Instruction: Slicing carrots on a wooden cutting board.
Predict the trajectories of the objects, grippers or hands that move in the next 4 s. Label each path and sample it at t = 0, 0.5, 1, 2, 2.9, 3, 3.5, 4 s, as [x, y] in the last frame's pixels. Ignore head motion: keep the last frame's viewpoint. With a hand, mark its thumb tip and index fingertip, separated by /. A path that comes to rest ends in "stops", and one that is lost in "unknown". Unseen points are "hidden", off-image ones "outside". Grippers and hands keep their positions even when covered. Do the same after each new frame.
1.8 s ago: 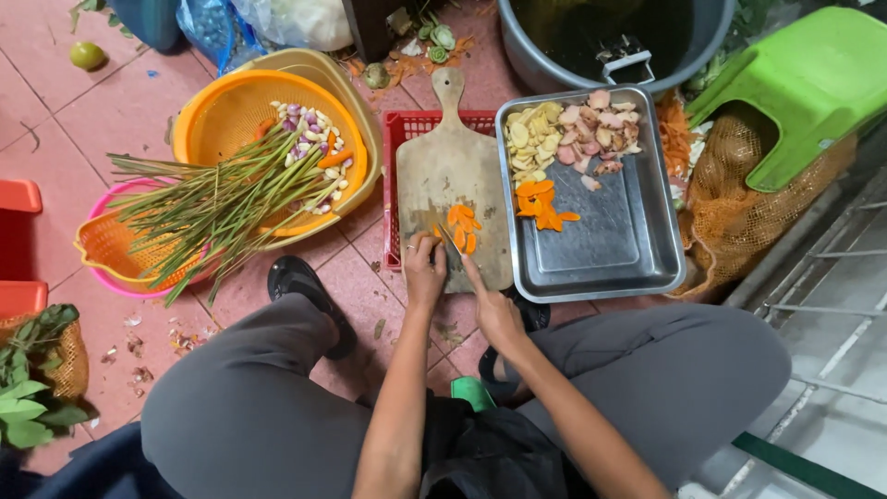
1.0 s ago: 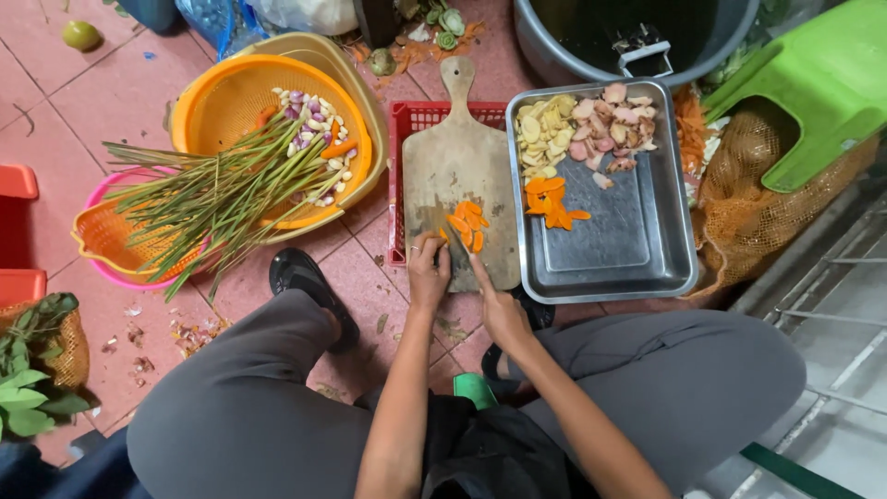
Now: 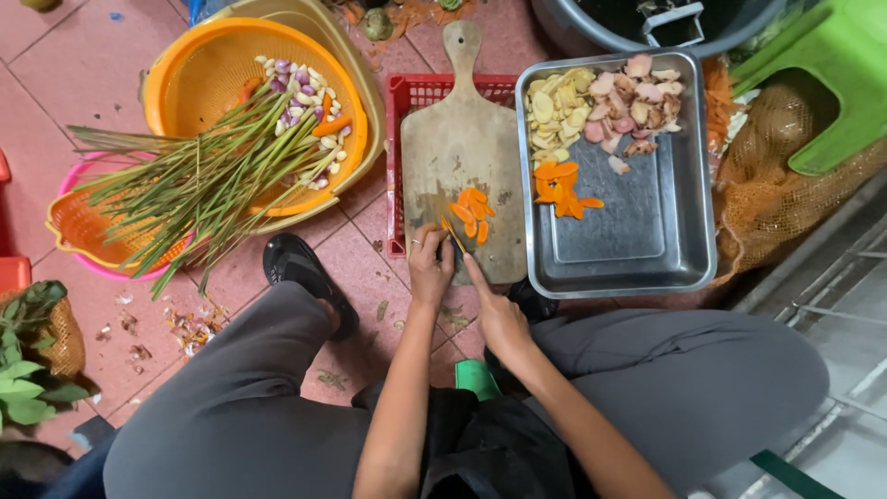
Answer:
yellow-handled knife: [473, 265] [476, 270] [468, 261] [486, 279] [531, 275] [542, 270] [548, 265] [655, 236]
left hand: [445, 241]/[445, 233] [444, 242]/[444, 237] [444, 242]/[445, 235] [451, 240]/[449, 234] [474, 212]/[428, 175] [464, 210]/[422, 178] [487, 246]/[468, 193] [483, 231]/[470, 200]
right hand: [489, 305]/[472, 257] [489, 303]/[478, 262] [481, 296]/[470, 252] [488, 284]/[484, 244] [530, 289]/[560, 232] [538, 287]/[570, 232] [542, 282]/[562, 238] [644, 251]/[675, 204]

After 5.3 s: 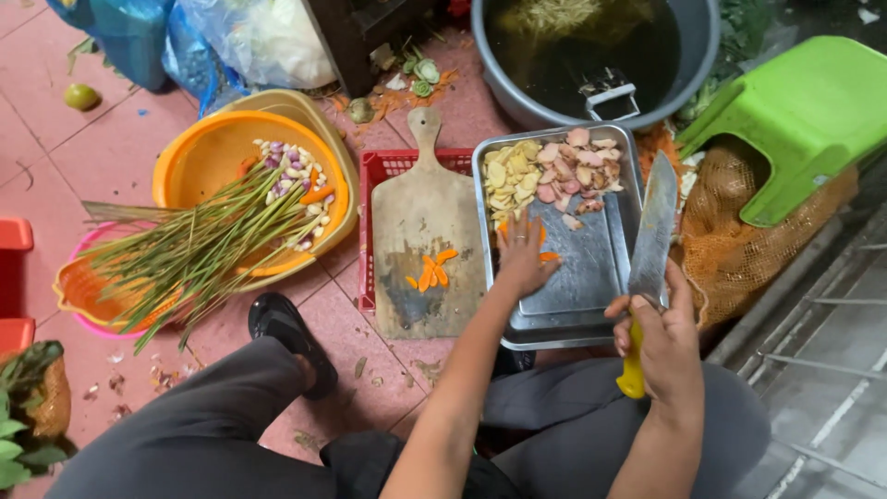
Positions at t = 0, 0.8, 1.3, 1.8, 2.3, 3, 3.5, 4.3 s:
yellow-handled knife: [644, 277] [606, 274] [601, 278] [602, 280] [608, 277] [591, 283] [593, 282] [606, 279]
small handful of carrot slices: [434, 270] [437, 271] [446, 255] [443, 257] [457, 231] hidden hidden hidden
left hand: [560, 260]/[542, 217] [436, 289]/[439, 262] [444, 266]/[449, 244] [448, 259]/[448, 253] [468, 239]/[465, 233] [416, 286]/[425, 269] [415, 281]/[418, 273] [451, 239]/[449, 231]
right hand: [640, 300]/[660, 260] [601, 299]/[620, 257] [593, 301]/[612, 259] [600, 303]/[619, 259] [604, 297]/[624, 256] [596, 295]/[611, 257] [598, 296]/[611, 258] [610, 301]/[627, 261]

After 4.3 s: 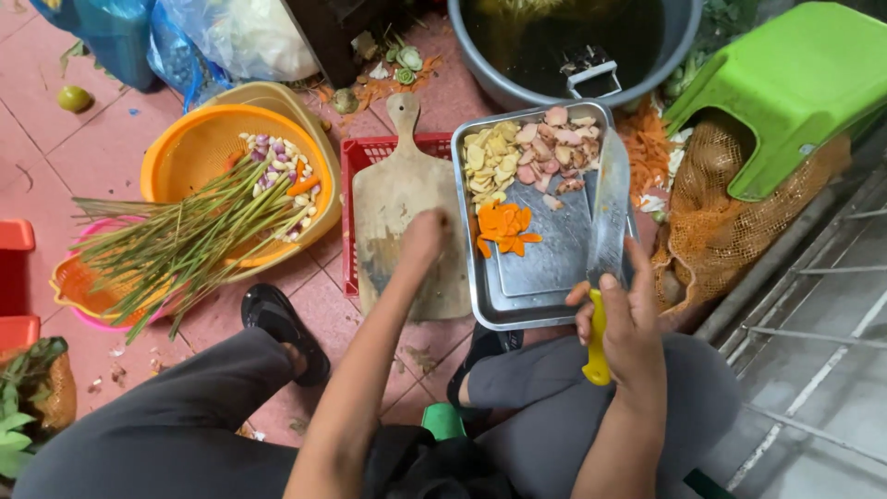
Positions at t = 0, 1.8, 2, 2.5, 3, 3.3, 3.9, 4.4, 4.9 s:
yellow-handled knife: [604, 258] hidden [486, 312] [436, 342] [437, 334] [438, 331] [439, 338] [436, 323] [436, 325]
small whole carrot: [302, 186] [301, 190] [345, 227] [408, 297] stops
left hand: [451, 229]/[449, 221] [284, 196]/[294, 177] [321, 237]/[338, 213] [412, 305]/[397, 292] [412, 307]/[407, 301] stops

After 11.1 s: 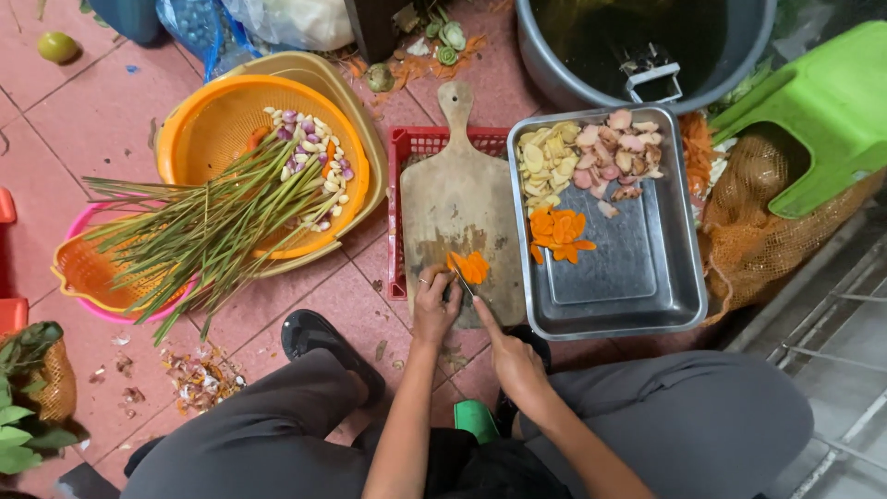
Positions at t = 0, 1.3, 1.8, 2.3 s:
right hand: [500, 345]/[481, 301] [491, 325]/[480, 288] [509, 351]/[489, 310] [500, 344]/[482, 299]

